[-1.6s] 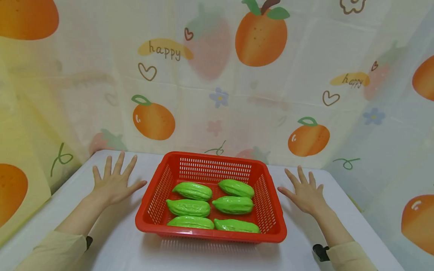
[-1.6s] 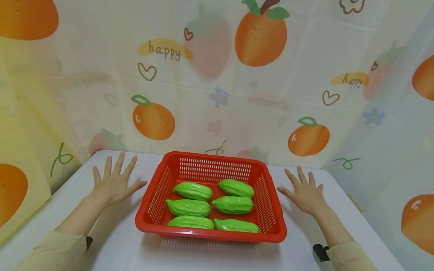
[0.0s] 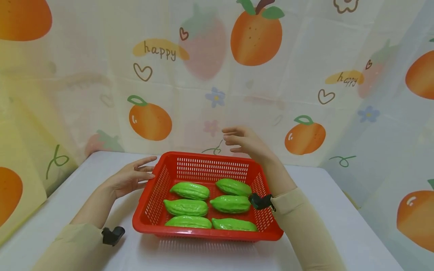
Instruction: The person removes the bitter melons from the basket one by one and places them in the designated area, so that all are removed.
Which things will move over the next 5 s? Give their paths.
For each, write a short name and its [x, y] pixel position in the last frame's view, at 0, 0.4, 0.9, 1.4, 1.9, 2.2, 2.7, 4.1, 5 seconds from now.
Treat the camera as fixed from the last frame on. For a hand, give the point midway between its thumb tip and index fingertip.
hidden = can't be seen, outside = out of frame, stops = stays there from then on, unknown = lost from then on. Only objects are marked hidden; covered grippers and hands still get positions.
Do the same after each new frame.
green bitter melon: [190, 191] [190, 191] [190, 191] [190, 191] [190, 191] [190, 191] [190, 191] [193, 185] [203, 168]
right hand: [219, 135] [197, 146] [186, 157] [185, 173] [187, 180] [189, 183] [191, 189] [193, 182] [205, 165]

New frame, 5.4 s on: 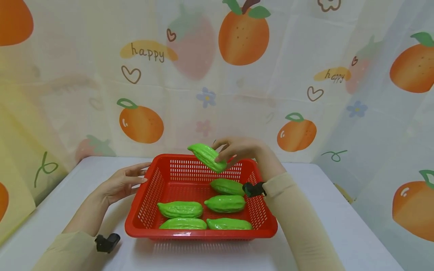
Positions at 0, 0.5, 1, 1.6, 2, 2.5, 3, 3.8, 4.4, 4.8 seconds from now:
green bitter melon: [207, 157] [227, 150] [245, 149] [263, 152] [269, 161] [273, 171] [275, 177] stops
right hand: [209, 156] [227, 150] [244, 150] [262, 153] [267, 162] [270, 172] [272, 179] [273, 181] [274, 181] [277, 178]

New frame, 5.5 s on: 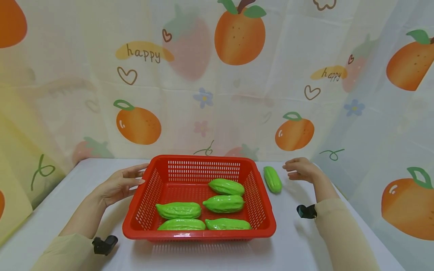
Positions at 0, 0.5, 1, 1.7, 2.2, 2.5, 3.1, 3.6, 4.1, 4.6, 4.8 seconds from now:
right hand: [279, 165] [273, 156] [258, 147] [224, 151] [208, 157] [197, 161] [179, 178] [172, 189] [176, 193] [178, 199] [178, 202]

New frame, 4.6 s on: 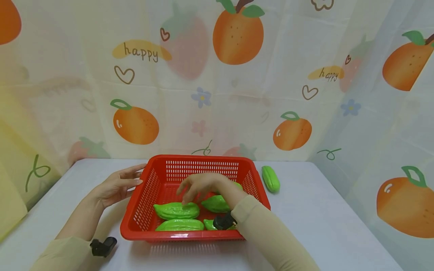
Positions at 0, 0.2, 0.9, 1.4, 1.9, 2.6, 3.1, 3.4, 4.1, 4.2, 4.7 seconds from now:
green bitter melon: [178, 211] [178, 211] [177, 211] [177, 211] [177, 208] [175, 200] [174, 189] [175, 181] [179, 159] [182, 153] [199, 140]
right hand: [176, 199] [176, 202] [179, 208] [180, 208] [178, 205] [176, 198] [176, 188] [176, 181] [181, 160] [183, 156] [200, 144]

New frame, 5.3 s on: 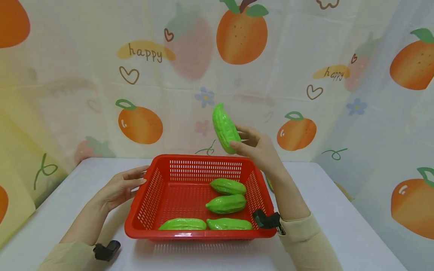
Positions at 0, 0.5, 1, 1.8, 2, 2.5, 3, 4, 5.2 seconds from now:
green bitter melon: [226, 129] [248, 128] [270, 136] [289, 158] [291, 163] [293, 172] [291, 178] stops
right hand: [227, 135] [248, 134] [269, 139] [287, 159] [289, 163] [292, 173] [291, 178] stops

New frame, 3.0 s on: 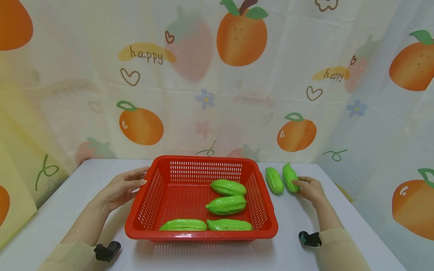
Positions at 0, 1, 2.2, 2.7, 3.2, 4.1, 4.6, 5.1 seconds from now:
right hand: [291, 179] [291, 181] [290, 181] [296, 171] [288, 158] [256, 142] [231, 143] [213, 149]

